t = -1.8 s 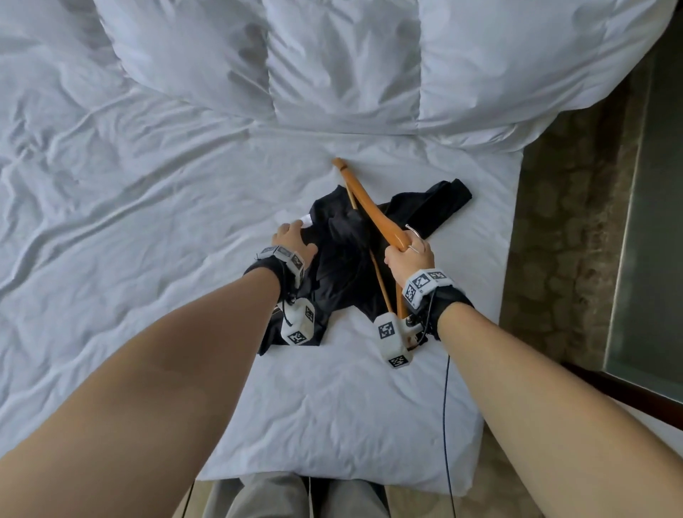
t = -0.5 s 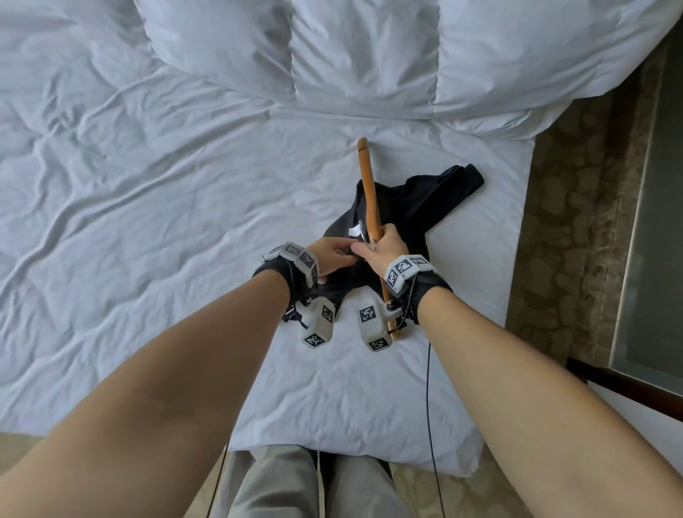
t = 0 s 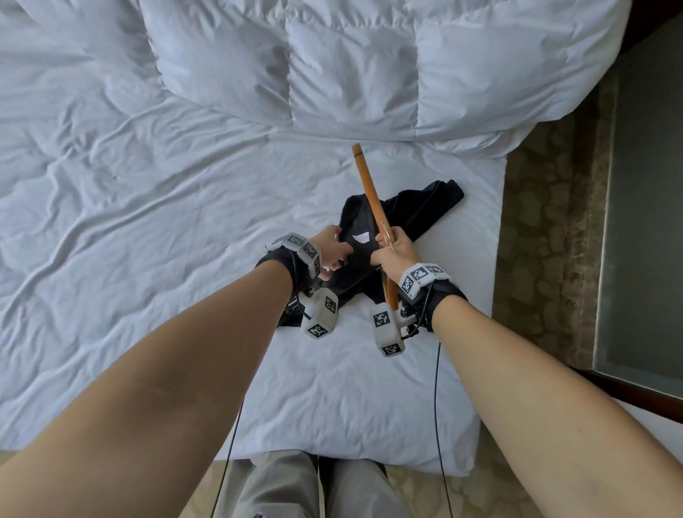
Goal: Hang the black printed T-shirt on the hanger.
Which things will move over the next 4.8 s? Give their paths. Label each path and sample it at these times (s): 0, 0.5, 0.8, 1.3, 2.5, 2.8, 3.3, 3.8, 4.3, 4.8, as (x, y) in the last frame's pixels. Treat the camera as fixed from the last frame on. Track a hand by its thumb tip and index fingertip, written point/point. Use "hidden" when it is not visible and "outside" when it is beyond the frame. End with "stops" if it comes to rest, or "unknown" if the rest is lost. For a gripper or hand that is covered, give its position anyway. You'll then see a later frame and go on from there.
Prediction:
black printed T-shirt: (363, 251) (375, 282) (427, 290) (457, 437) outside outside outside outside outside outside
wooden hanger: (384, 230) (428, 171) (631, 45) hidden outside outside (544, 489) outside outside outside
left hand: (346, 251)/(340, 232) (367, 204)/(372, 162) (402, 208)/(415, 196) (436, 321)/(438, 315) outside outside (169, 477)/outside outside outside outside
right hand: (373, 260)/(377, 242) (418, 217)/(401, 195) (555, 137)/(560, 99) unknown

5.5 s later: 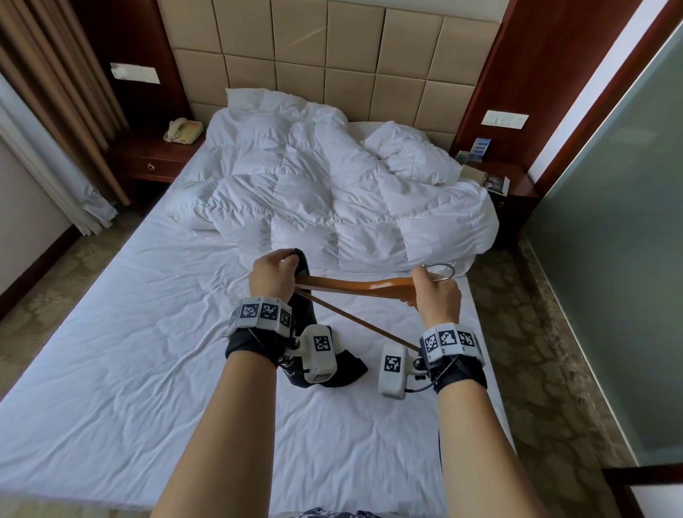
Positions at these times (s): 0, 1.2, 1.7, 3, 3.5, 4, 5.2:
black printed T-shirt: (304, 326) (368, 311) (422, 265) (586, 241) (604, 246) (613, 264) (605, 309)
wooden hanger: (403, 288) (409, 211) (490, 125) outside outside outside outside
left hand: (290, 257)/(298, 251) (391, 204)/(395, 216) (550, 108)/(485, 130) outside outside outside outside
right hand: (420, 266)/(404, 291) (395, 226)/(393, 221) (469, 145)/(494, 122) outside outside outside outside

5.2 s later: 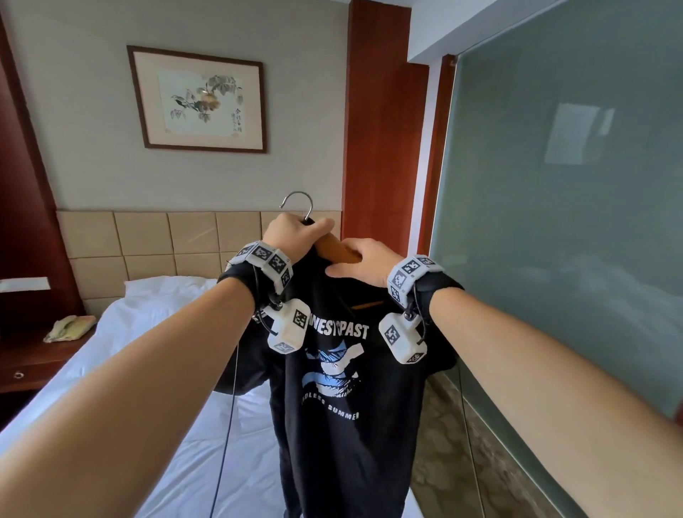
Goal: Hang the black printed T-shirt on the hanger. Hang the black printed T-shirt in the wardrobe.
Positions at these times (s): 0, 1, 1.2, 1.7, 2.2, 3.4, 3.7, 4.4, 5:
black printed T-shirt: (341, 385) (251, 457) (255, 488) outside outside outside outside outside hidden
wooden hanger: (320, 244) (311, 285) (333, 313) (461, 442) outside outside outside outside hidden
left hand: (331, 220)/(316, 242) (193, 306)/(196, 321) (207, 333)/(205, 340) (269, 427)/(265, 438) outside outside outside outside unknown
right hand: (327, 266)/(334, 264) (309, 293)/(330, 302) (331, 323)/(354, 322) (464, 465)/(495, 441) outside outside outside outside unknown

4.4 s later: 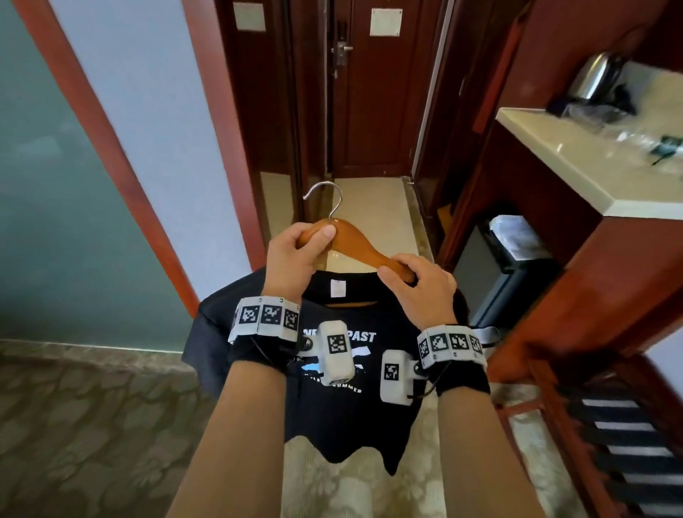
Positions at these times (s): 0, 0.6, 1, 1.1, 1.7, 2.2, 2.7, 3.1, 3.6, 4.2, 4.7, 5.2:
black printed T-shirt: (347, 368) (457, 265) (441, 187) (439, 170) (433, 95) (430, 61) (447, 47) (484, 50) (526, 62) (552, 74) (569, 77) (565, 73)
wooden hanger: (337, 237) (447, 172) (443, 110) (445, 94) (447, 34) (447, 7) outside outside (556, 8) (578, 19) (591, 24) (590, 19)
left hand: (330, 227)/(329, 231) (448, 159)/(442, 165) (446, 105)/(438, 112) (442, 99)/(428, 103) (433, 47)/(427, 47) (433, 21)/(429, 21) (461, 10)/(457, 11) (498, 15)/(493, 16) (538, 8)/(534, 13) (573, 18)/(578, 19) (566, 31)/(575, 31) (565, 25)/(565, 28)
right hand: (383, 263)/(385, 263) (464, 190)/(465, 182) (455, 125)/(459, 121) (456, 108)/(461, 105) (452, 46)/(459, 45) (454, 19)/(459, 16) (483, 7)/(487, 3) (516, 8)/(522, 6) (557, 14)/(563, 9) (579, 24)/(584, 21) (596, 25)/(602, 24) (591, 28)/(595, 27)

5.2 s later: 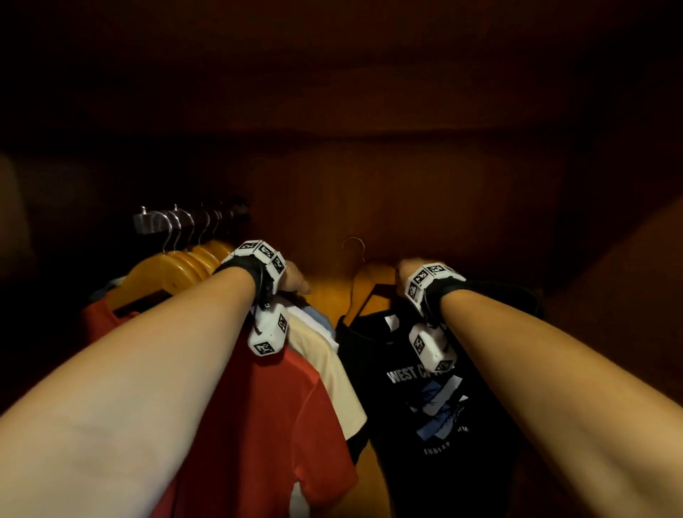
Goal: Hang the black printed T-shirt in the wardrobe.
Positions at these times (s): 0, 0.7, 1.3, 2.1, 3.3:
black printed T-shirt: (438, 406) (378, 374) (354, 348) (339, 339) (359, 371)
wooden hanger: (372, 278) (297, 237) (259, 236) (256, 245) (266, 257)
left hand: (303, 295)/(295, 297) (260, 235)/(250, 229) (225, 246)/(219, 229) (226, 249)/(214, 237) (252, 288)/(258, 270)
right hand: (408, 298)/(407, 292) (319, 254)/(327, 237) (294, 256)/(283, 217) (275, 265)/(278, 248) (272, 284)/(289, 285)

